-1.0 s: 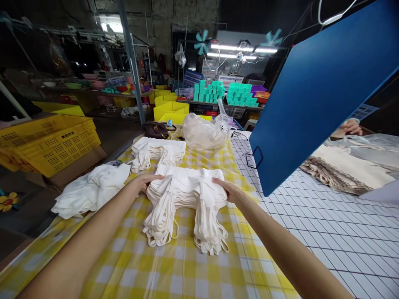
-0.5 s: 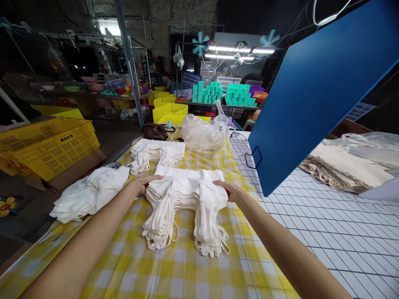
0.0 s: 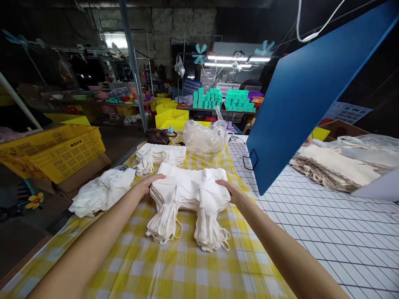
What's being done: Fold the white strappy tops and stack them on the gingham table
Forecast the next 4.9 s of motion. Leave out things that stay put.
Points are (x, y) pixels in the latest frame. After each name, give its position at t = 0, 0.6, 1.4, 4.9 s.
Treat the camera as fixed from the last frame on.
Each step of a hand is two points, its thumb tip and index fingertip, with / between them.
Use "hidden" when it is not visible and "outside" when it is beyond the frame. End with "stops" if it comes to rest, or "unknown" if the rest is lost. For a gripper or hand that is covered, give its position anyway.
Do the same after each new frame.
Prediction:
thick stack of white strappy tops: (189, 196) (264, 298) outside (341, 228)
left hand: (170, 178)/(166, 181) (209, 232)/(205, 230) (363, 257)/(341, 247) outside
right hand: (214, 181)/(213, 183) (367, 298)/(329, 276) outside unknown

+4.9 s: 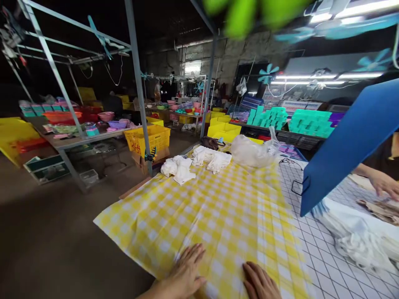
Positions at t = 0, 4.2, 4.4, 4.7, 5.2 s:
smaller stack of white strappy tops: (211, 158) hidden (245, 201) (245, 218) (248, 224)

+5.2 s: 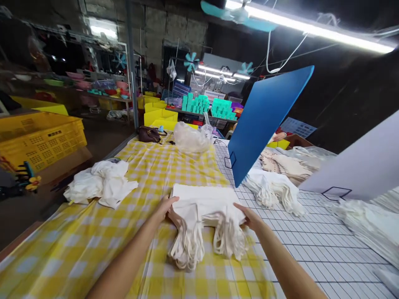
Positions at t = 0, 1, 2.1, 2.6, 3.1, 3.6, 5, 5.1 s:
white strappy top: hidden (204, 194) (204, 193) (202, 192) (205, 189) (231, 196) (201, 232) (205, 219)
left hand: (182, 198)/(179, 199) (175, 190)/(175, 185) (178, 183)/(177, 180) (176, 182)/(176, 182) (179, 176)/(179, 179) (184, 174)/(180, 169) (162, 211)/(158, 209) (157, 200)/(154, 196)
right hand: (233, 203)/(235, 207) (232, 195)/(231, 193) (231, 189)/(231, 188) (231, 187)/(230, 189) (237, 178)/(237, 181) (293, 180)/(286, 183) (248, 226)/(248, 227) (259, 216)/(259, 217)

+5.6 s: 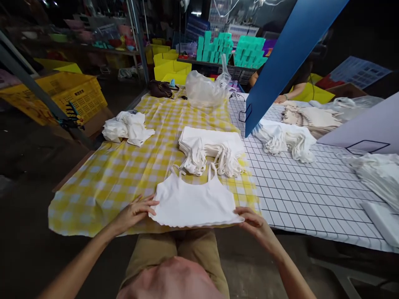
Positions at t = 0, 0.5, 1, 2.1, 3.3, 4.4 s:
white strappy top: (195, 203) (194, 207) (200, 201) (199, 172) (137, 178) (146, 168)
left hand: (150, 213)/(155, 217) (149, 214)/(154, 218) (147, 175)/(146, 174) (164, 154)/(164, 155) (98, 158)/(99, 164) (105, 159)/(109, 155)
right hand: (238, 221)/(237, 222) (238, 228)/(235, 228) (256, 185)/(256, 186) (237, 166)/(238, 168) (173, 163)/(178, 167) (185, 171)/(180, 168)

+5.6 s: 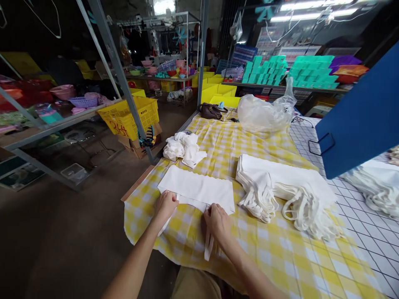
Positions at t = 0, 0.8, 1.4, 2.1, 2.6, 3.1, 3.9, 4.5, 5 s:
left hand: (175, 201)/(174, 203) (179, 190)/(181, 189) (181, 183)/(179, 186) (165, 197)/(170, 190) (164, 195)/(167, 189) (166, 210)/(164, 200) (221, 229)/(223, 214) (247, 172)/(244, 165) (250, 162)/(240, 160)
right hand: (210, 211)/(209, 212) (212, 200)/(208, 199) (214, 193)/(212, 196) (214, 205)/(213, 201) (221, 215)/(218, 211) (215, 247)/(208, 238) (324, 273)/(312, 261) (334, 278)/(322, 266) unknown

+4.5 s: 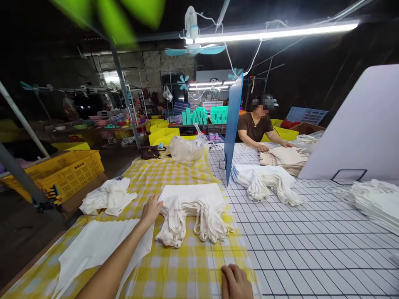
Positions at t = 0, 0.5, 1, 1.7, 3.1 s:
white strappy top: hidden hidden (193, 194) (193, 194) (190, 182)
left hand: (161, 201)/(161, 196) (171, 190)/(165, 191) (168, 191)/(166, 185) (166, 193)/(167, 185) (156, 177)/(156, 182)

